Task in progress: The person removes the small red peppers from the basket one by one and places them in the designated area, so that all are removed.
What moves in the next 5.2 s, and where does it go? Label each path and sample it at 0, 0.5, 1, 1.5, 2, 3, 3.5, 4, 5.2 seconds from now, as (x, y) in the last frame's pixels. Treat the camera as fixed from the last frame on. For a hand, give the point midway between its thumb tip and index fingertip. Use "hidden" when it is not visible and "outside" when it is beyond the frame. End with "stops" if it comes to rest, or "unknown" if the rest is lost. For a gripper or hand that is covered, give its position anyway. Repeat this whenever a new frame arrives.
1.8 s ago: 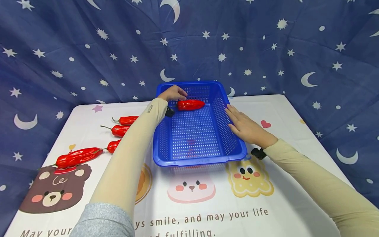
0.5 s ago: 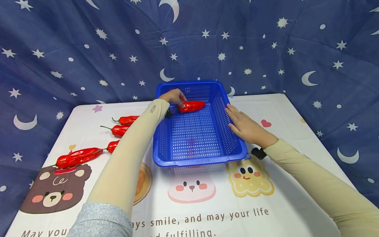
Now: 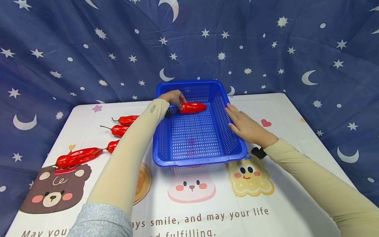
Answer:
red pepper: (192, 108) (194, 110) (194, 110) (195, 110) (194, 111) (196, 109) (197, 105) (198, 101) (159, 91)
left hand: (183, 107) (185, 109) (185, 110) (185, 110) (185, 111) (186, 107) (188, 104) (187, 101) (146, 91)

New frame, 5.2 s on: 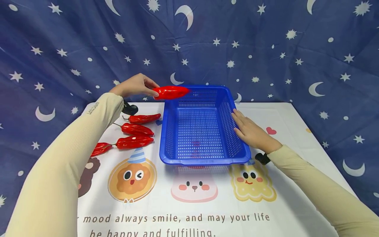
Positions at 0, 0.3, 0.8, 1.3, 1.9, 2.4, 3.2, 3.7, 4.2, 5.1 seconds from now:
red pepper: (171, 93) (157, 93) (135, 102) (121, 112) (105, 119) (97, 126) (98, 132) stops
left hand: (158, 92) (144, 94) (124, 103) (109, 112) (94, 120) (85, 126) (86, 132) (86, 133) (85, 133) (80, 119)

